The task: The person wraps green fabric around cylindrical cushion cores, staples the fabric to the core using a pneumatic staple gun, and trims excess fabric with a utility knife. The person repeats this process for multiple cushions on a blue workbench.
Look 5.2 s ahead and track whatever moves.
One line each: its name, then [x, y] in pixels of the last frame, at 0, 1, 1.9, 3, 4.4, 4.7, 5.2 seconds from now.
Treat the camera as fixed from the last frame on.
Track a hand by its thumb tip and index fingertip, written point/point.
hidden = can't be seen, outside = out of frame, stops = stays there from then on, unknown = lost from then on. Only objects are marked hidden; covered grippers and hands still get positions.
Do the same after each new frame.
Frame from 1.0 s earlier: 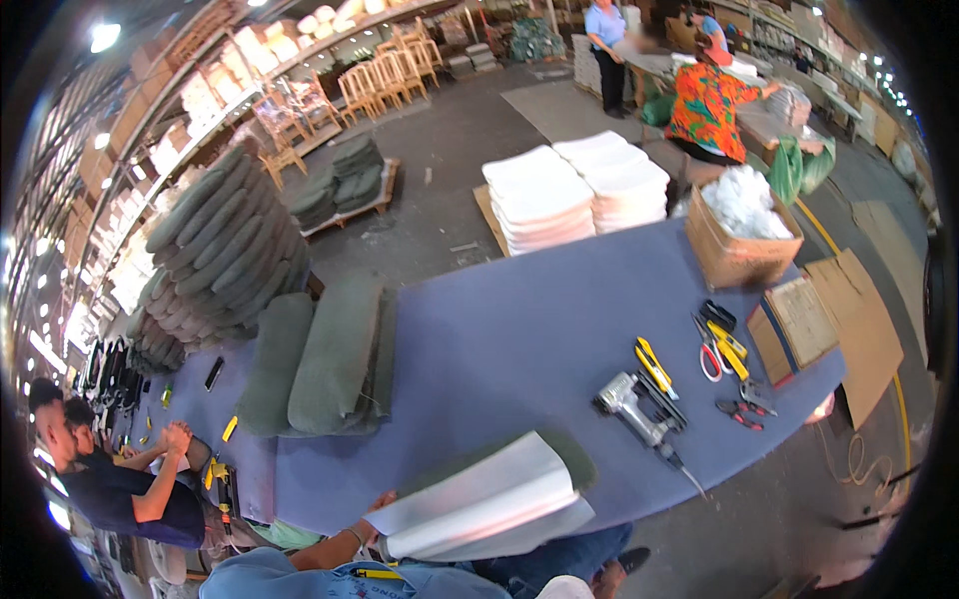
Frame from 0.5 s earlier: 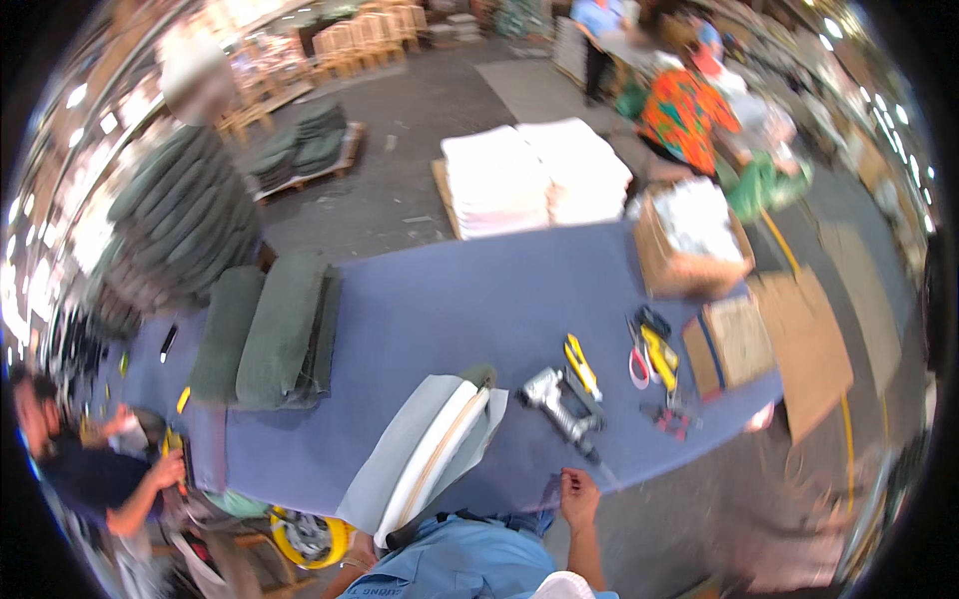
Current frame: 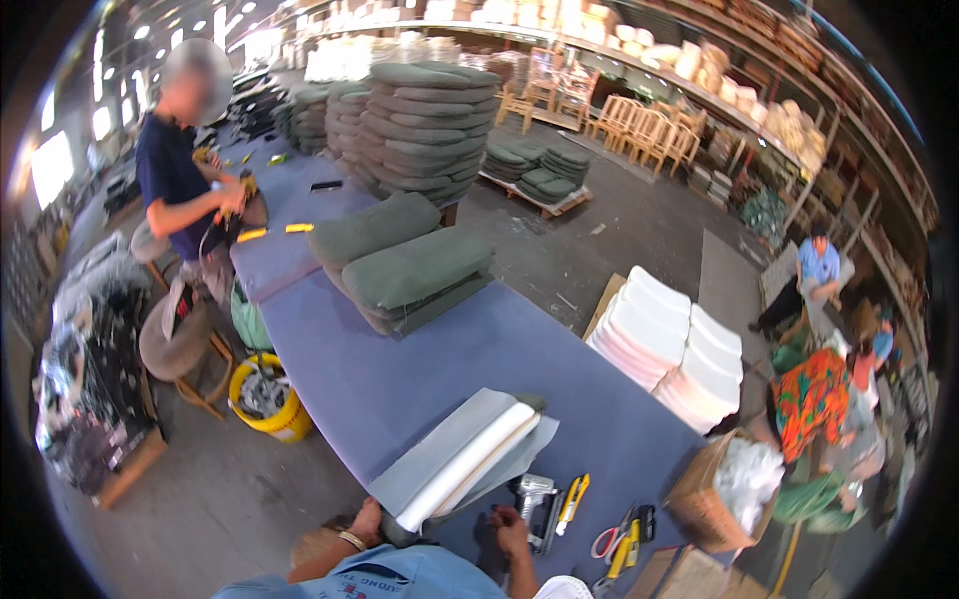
green fabric-covered cushion with exposed white foam: [465, 457] [453, 470] [443, 472] [449, 438] [427, 393] [424, 418] [447, 480]
left hand: [381, 490]/[394, 495] [376, 479]/[371, 482] [362, 453]/[365, 458] [393, 489]/[380, 453] [413, 422]/[424, 409] [400, 411]/[408, 418] [469, 485]/[485, 436]
right hand: [491, 516]/[497, 509] [489, 516]/[489, 512] [481, 494]/[466, 510] [471, 448]/[481, 444] [453, 417]/[445, 424] [442, 430]/[419, 430] [451, 492]/[443, 516]

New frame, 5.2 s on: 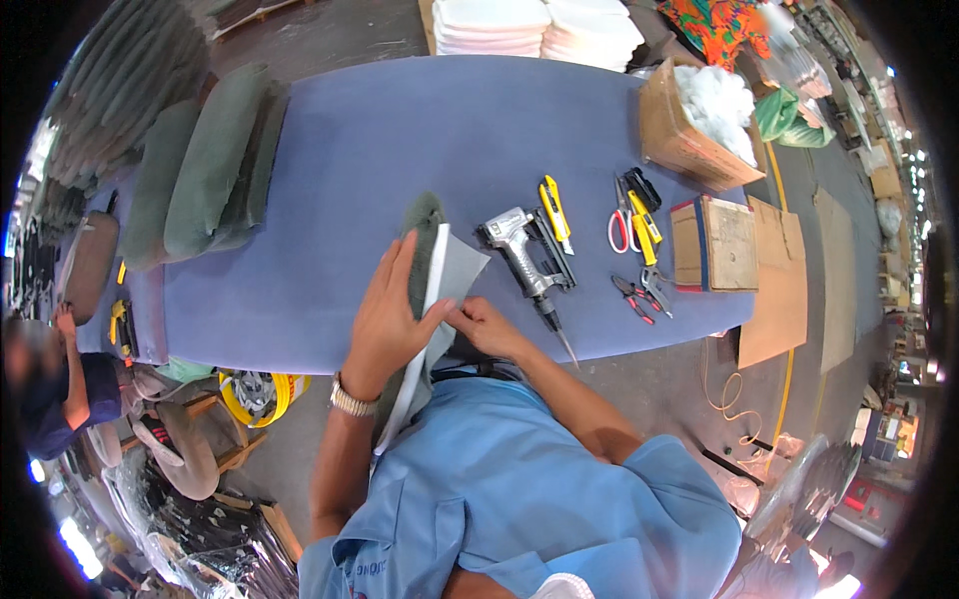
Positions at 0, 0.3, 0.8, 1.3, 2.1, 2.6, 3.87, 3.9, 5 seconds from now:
green fabric-covered cushion with exposed white foam: [423, 307] [419, 320] [417, 296] [422, 303] [422, 308] [421, 307] [329, 267] [333, 272] [372, 314]
yellow utility knife: [554, 211] [554, 211] [553, 205] [589, 198] [484, 264] [542, 242] [584, 269] stops
left hand: [445, 296]/[410, 234] [437, 228]/[436, 192] [412, 230]/[417, 211] [427, 229]/[421, 220] [427, 226]/[422, 224] [420, 229]/[418, 212] [238, 372]/[268, 353] [248, 379]/[277, 360] [335, 374]/[324, 359]
right hand: [439, 310]/[456, 335] [444, 309]/[455, 324] [545, 209]/[560, 197] [571, 190]/[584, 186] [457, 253]/[473, 236] [528, 234]/[538, 213] [399, 278]/[383, 256] [375, 304]/[356, 281] [390, 358]/[392, 355]

